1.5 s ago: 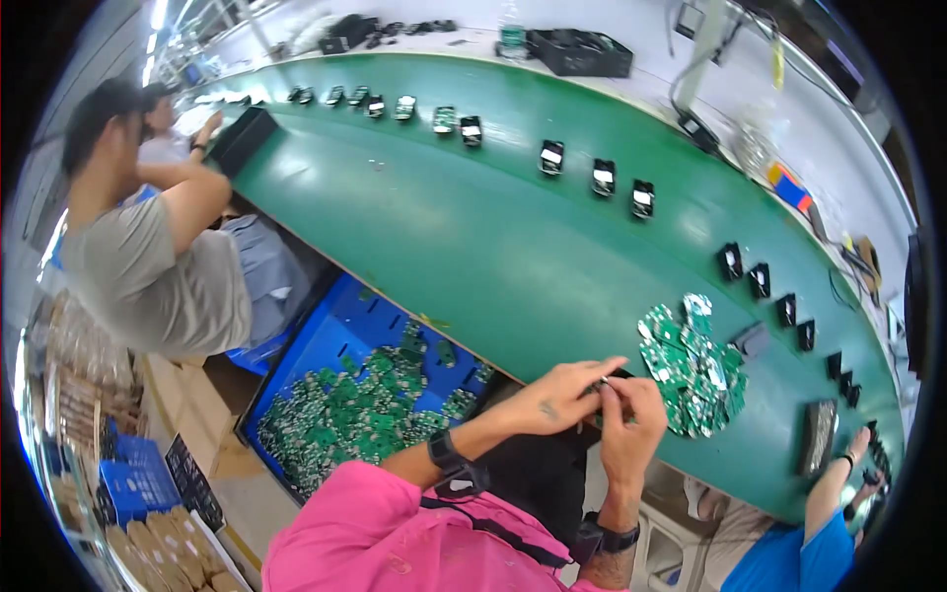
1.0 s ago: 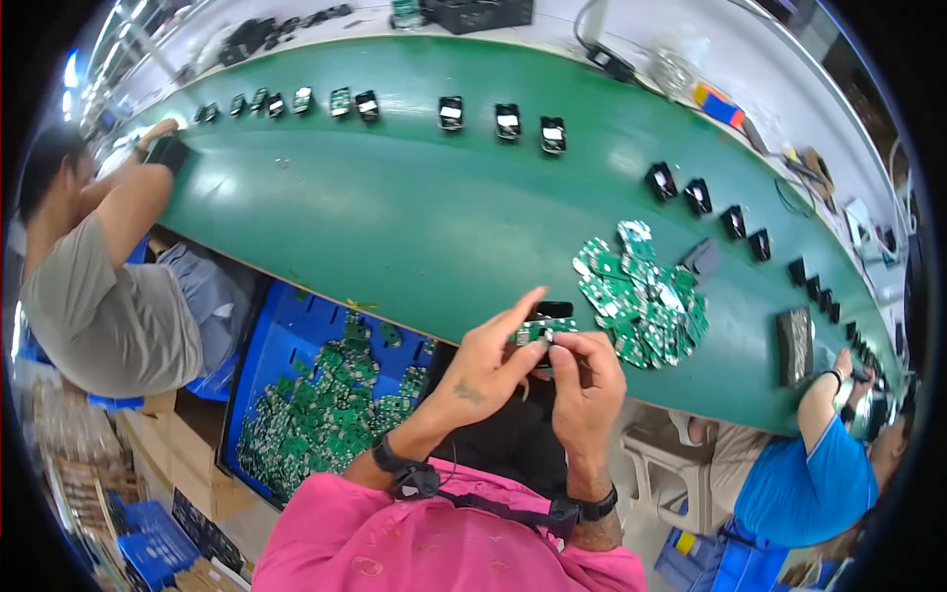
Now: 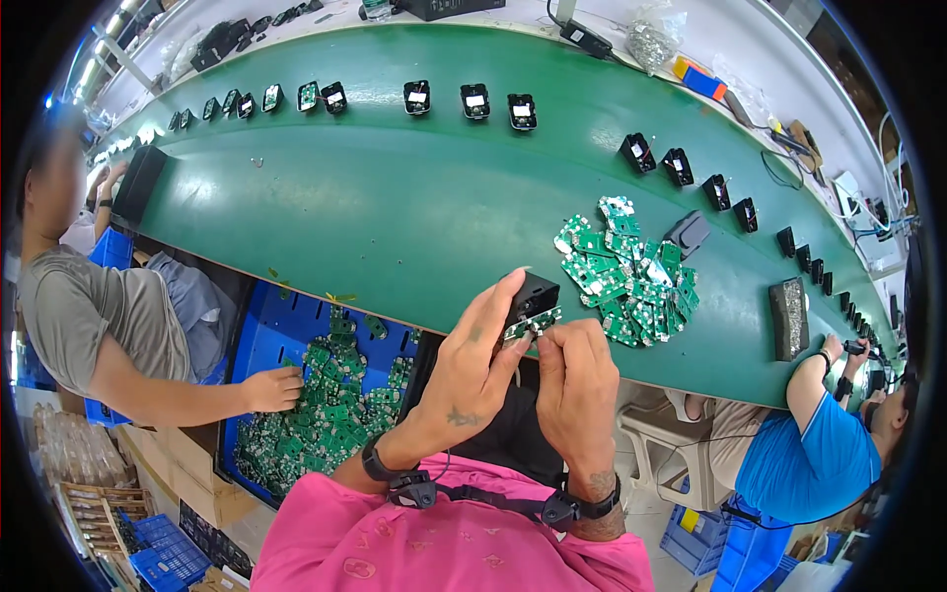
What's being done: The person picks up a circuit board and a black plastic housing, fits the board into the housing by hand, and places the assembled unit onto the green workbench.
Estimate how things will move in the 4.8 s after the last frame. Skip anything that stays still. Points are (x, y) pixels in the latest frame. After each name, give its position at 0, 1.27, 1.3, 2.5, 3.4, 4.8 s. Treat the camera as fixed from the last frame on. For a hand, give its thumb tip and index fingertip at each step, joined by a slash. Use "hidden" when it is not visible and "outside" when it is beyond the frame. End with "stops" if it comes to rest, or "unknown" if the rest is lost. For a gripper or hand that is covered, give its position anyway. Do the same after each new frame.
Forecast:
black plastic housing: (533, 297) (521, 306) (525, 308) (553, 339) (562, 361) (582, 380)
green circuit board: (533, 324) (547, 318) (546, 319) (542, 360) (570, 372) (582, 379)
left hand: (519, 336)/(510, 267) (515, 356)/(531, 291) (512, 353)/(527, 290) (542, 384)/(547, 310) (548, 396)/(571, 332) (563, 375)/(572, 335)
right hand: (546, 341)/(550, 342) (547, 346)/(543, 343) (542, 346)/(540, 342) (564, 364)/(560, 367) (588, 357)/(590, 366) (587, 377)/(594, 342)

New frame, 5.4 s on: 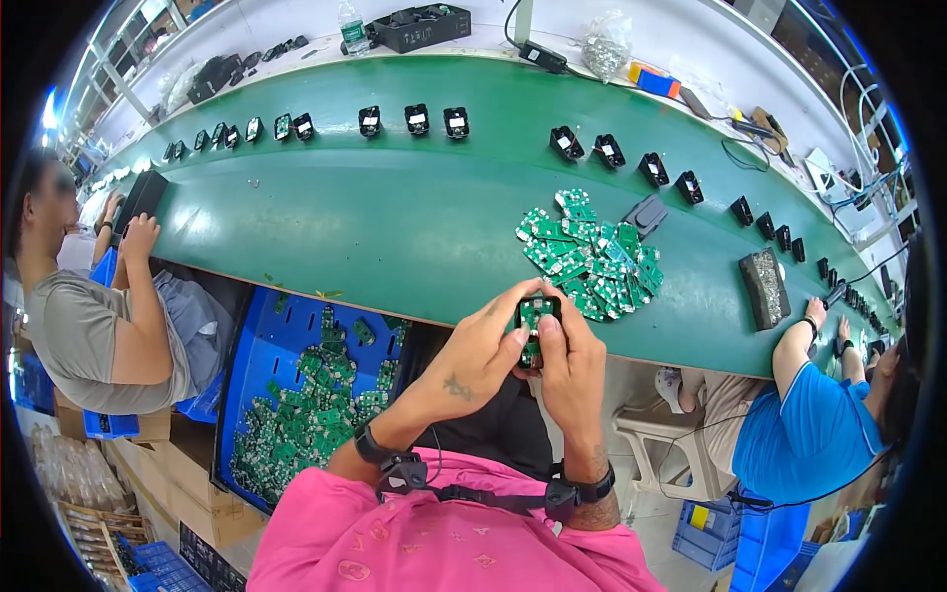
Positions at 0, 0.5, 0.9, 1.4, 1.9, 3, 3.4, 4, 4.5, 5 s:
black plastic housing: (537, 327) (516, 321) (514, 374) (483, 530) (502, 520) (327, 149) (335, 123) (322, 122) stops
green circuit board: (536, 327) (515, 320) (513, 376) (479, 536) (501, 526) (326, 148) (335, 122) (322, 121) stops
black plastic housing: (370, 121) (370, 121) (370, 121) (370, 121) (370, 121) (370, 121) (370, 121) (424, 206) (467, 283) (490, 278)
green circuit board: hidden hidden hidden hidden hidden hidden hidden hidden (531, 206) (514, 268)
left hand: (522, 332)/(535, 289) (505, 306)/(521, 287) (505, 356)/(526, 297) (479, 467)/(518, 405) (504, 456)/(537, 411) (342, 168)/(327, 132) (332, 148)/(332, 105) (418, 229)/(420, 178) (465, 311)/(439, 239) (482, 300)/(464, 265)
right hand: (547, 322)/(541, 296) (546, 308)/(531, 292) (544, 364)/(544, 306) (504, 463)/(515, 400) (535, 449)/(516, 435) (463, 299)/(476, 282) (464, 310)/(475, 299) (500, 271)/(510, 272) (542, 201)/(557, 196) (540, 256)/(532, 269)

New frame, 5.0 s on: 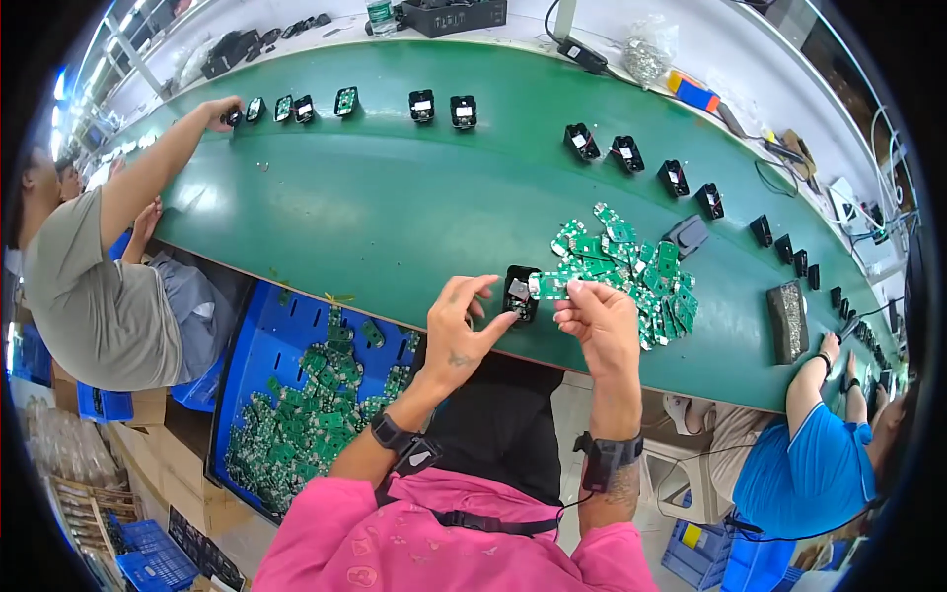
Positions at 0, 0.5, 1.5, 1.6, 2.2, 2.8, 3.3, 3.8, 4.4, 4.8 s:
black plastic housing: (521, 293) (521, 293) (537, 293) (538, 295) (517, 314) (556, 322) (540, 338) (546, 344) stops
green circuit board: (553, 286) (549, 288) (530, 302) (529, 305) (517, 322) (554, 343) (541, 361) (545, 369) stops
left hand: (514, 316)/(499, 277) (530, 299)/(531, 289) (524, 316)/(531, 266) (529, 318)/(534, 269) (512, 334)/(524, 289) (545, 351)/(543, 298) (530, 374)/(525, 308) (529, 383)/(529, 316) (532, 384)/(535, 319) (535, 383)/(545, 325)
right hand: (582, 276)/(571, 288) (567, 287)/(559, 308) (550, 301)/(546, 315) (552, 305)/(548, 316) (531, 323)/(536, 324) (563, 354)/(559, 357) (553, 376)/(559, 377) stops

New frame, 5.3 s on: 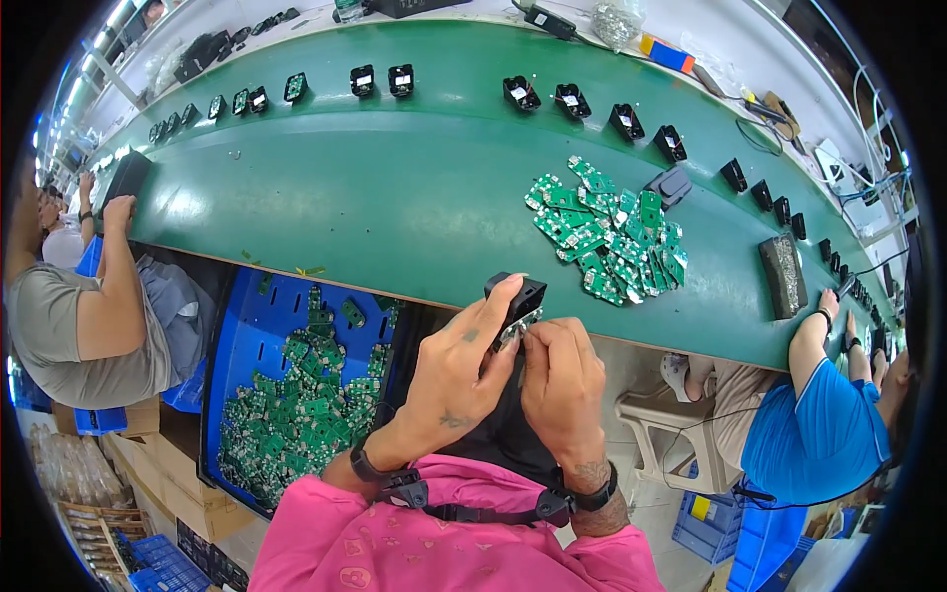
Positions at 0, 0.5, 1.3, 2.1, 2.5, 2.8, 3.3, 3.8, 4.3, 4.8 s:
black plastic housing: (518, 297) (516, 303) (519, 315) (526, 317) (529, 321) (531, 320) (541, 323) (536, 310) stops
green circuit board: (519, 327) (524, 316) (534, 354) (533, 332) (528, 329) (529, 323) (539, 324) (535, 310) stops
left hand: (509, 338)/(514, 273) (505, 320)/(508, 274) (518, 342)/(523, 274) (512, 335)/(521, 272) (517, 329)/(527, 287) (517, 324)/(521, 287) (524, 324)/(530, 274) (522, 310)/(525, 279) (524, 316)/(525, 279) (516, 314)/(524, 259)
right hand: (527, 338)/(531, 328) (539, 323)/(541, 325) (563, 325)/(558, 345) (550, 327)/(553, 339) (541, 328)/(546, 340) (543, 321)/(548, 310) (551, 316)/(560, 287) (545, 302)/(544, 282) (551, 302)/(544, 281) (545, 320)/(539, 283)

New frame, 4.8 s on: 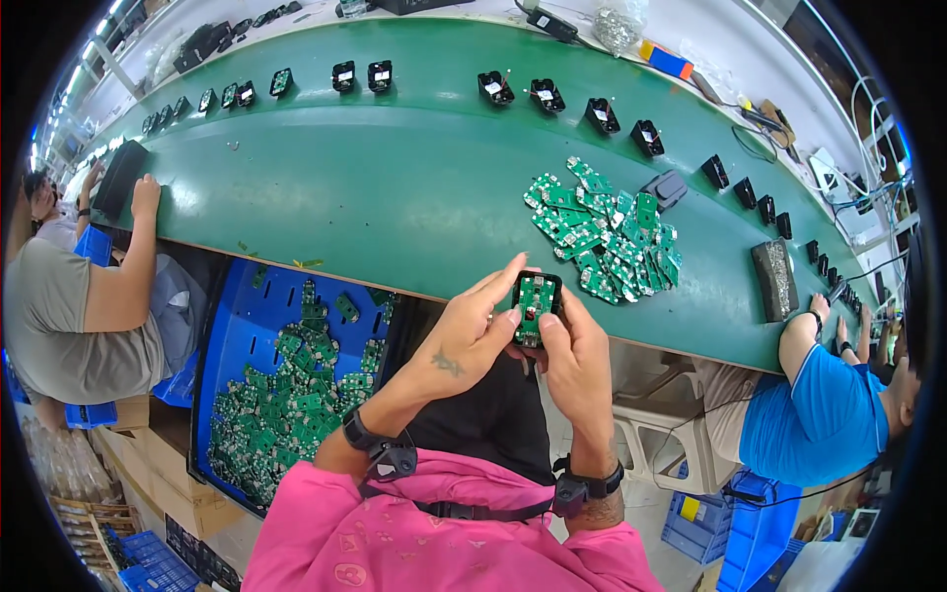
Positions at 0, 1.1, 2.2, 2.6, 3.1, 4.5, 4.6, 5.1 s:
black plastic housing: (537, 309) (486, 242) (380, 67) stops
green circuit board: (536, 308) (486, 242) (380, 66) stops
black plastic housing: (496, 89) (496, 89) (479, 80) (484, 255) (485, 253) (488, 258) (488, 258) (494, 264)
green circuit board: hidden hidden hidden hidden (608, 198) (504, 257) (498, 256) (493, 266)
left hand: (515, 311)/(524, 256) (503, 301)/(511, 221) (493, 102)/(472, 79) (474, 297)/(483, 220) (482, 276)/(471, 234) (462, 245)/(456, 236) (467, 245)/(460, 228) (486, 270)/(490, 234)
right hand: (544, 317)/(538, 280) (512, 271)/(522, 249) (487, 275)/(493, 268) (618, 201)/(611, 174) (623, 201)/(618, 188) (533, 249)/(530, 261) (524, 250)/(522, 261) (516, 267)/(518, 270)

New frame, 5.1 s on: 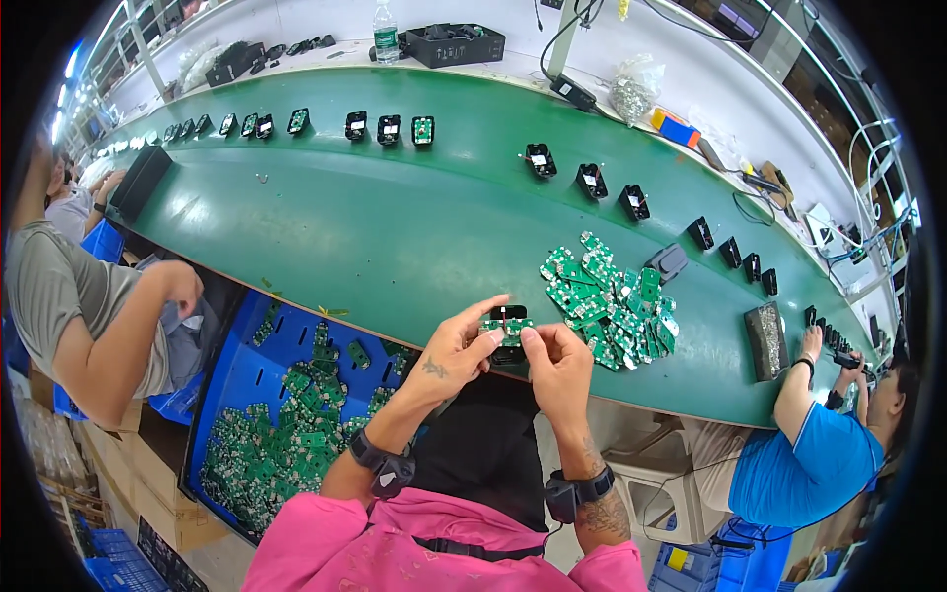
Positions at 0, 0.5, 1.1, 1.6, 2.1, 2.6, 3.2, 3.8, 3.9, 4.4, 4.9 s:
black plastic housing: (507, 330) (516, 336) (521, 345) (520, 342) (525, 343) (515, 344) (510, 350) (535, 368) (538, 370) (549, 376) (549, 381)
green circuit board: (506, 332) (502, 345) (519, 363) (523, 364) (524, 370) (519, 360) (529, 376) (543, 390) stops
left hand: (501, 336)/(505, 302) (505, 356)/(508, 308) (513, 377)/(515, 321) (511, 381)/(499, 319) (510, 381)/(520, 325) (505, 367)/(506, 323) (492, 353)/(500, 322) (533, 398)/(541, 343) (530, 394)/(540, 340) (529, 393)/(545, 338) (534, 382)/(540, 348)
right hand: (527, 334)/(528, 336) (517, 348)/(519, 343) (525, 375)/(525, 371) (535, 379)/(536, 374) (535, 380)/(533, 377) (534, 372)/(535, 375) (545, 380)/(542, 387) (549, 392)/(550, 389) (551, 394)/(551, 390) (558, 390)/(563, 393) (554, 387)/(558, 369)

